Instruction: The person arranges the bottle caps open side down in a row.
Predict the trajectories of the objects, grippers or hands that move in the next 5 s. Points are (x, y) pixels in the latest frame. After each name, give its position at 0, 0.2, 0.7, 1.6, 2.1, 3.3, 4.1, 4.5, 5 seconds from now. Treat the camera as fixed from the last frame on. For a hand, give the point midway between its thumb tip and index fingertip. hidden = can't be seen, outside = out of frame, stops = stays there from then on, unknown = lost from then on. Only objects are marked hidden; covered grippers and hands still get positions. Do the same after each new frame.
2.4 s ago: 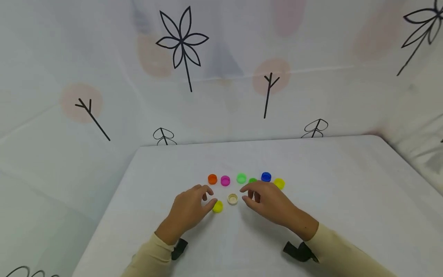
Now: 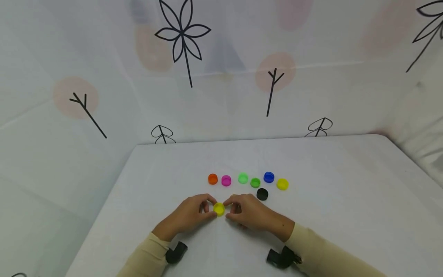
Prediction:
yellow bottle cap: (219, 209) (219, 210) (219, 209) (220, 201) (220, 201) (220, 200) (220, 207) (219, 213) (219, 217)
left hand: (223, 211) (223, 211) (225, 210) (225, 204) (225, 206) (225, 202) (223, 212) (222, 216) (222, 220)
right hand: (230, 213) (230, 213) (230, 211) (227, 203) (227, 204) (227, 199) (226, 212) (226, 217) (226, 220)

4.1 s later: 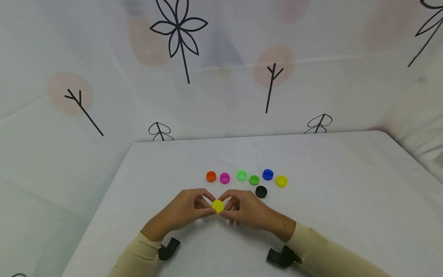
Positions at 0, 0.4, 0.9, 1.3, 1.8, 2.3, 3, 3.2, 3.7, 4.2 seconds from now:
yellow bottle cap: (218, 206) (218, 212) (217, 216) stops
left hand: (222, 210) (221, 215) (221, 219) stops
right hand: (225, 211) (225, 216) (224, 219) stops

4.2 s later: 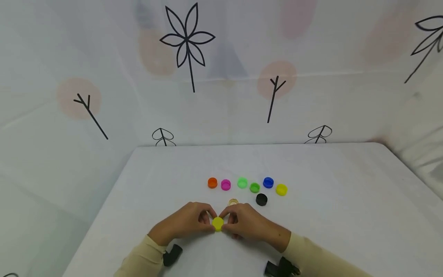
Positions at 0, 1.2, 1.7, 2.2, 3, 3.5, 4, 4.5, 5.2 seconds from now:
cream bottle cap: (233, 204) (233, 204) (233, 204) (233, 204) (231, 205) (229, 201) (228, 200) (228, 198) (228, 195)
left hand: (221, 226) (230, 204) (232, 206) (234, 208) (233, 207) (232, 205) (233, 204) stops
right hand: (226, 226) (240, 203) (240, 208) (239, 209) (237, 208) (234, 205) (234, 203) (234, 202) (234, 198)

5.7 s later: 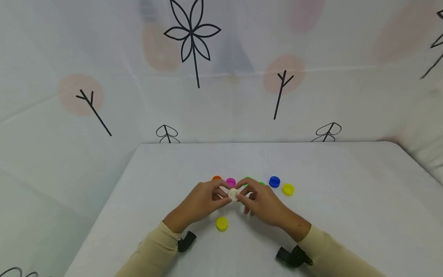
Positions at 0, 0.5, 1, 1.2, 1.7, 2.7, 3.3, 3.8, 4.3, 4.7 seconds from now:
cream bottle cap: (233, 195) (233, 198) (234, 201) (234, 205) (235, 213) (236, 220) stops
left hand: (238, 197) (237, 202) (237, 207) (237, 210) (238, 217) (240, 223) (240, 223) (240, 223) (233, 206) (222, 186)
right hand: (241, 194) (240, 200) (240, 206) (241, 209) (241, 217) (242, 223) (242, 223) (242, 224) (242, 214) (236, 191)

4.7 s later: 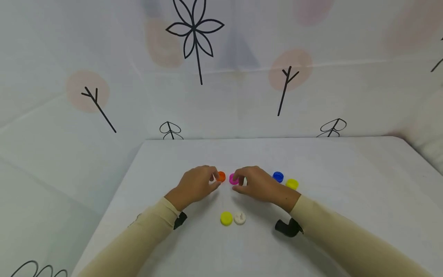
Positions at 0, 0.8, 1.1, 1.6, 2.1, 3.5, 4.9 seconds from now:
orange bottle cap: (221, 176) (221, 176) (219, 177) (220, 178) (221, 173) (251, 189) (255, 204)
left hand: (225, 183) (223, 179) (223, 179) (224, 179) (226, 176) (258, 192) (257, 207)
right hand: (239, 188) (229, 180) (228, 179) (228, 181) (230, 177) (259, 190) (263, 209)

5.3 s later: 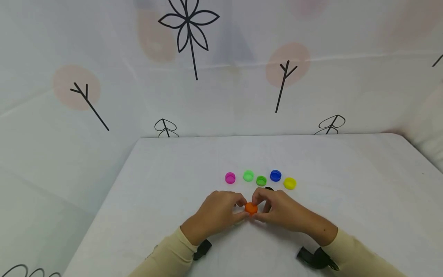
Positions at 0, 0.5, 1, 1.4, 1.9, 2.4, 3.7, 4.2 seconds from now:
orange bottle cap: (251, 209) (251, 215) stops
left hand: (254, 212) (253, 218) (252, 221) (252, 221) (252, 220) (253, 219) (240, 182) (235, 178)
right hand: (260, 213) (258, 220) (256, 223) (257, 223) (257, 222) (256, 220) (248, 186) (241, 181)

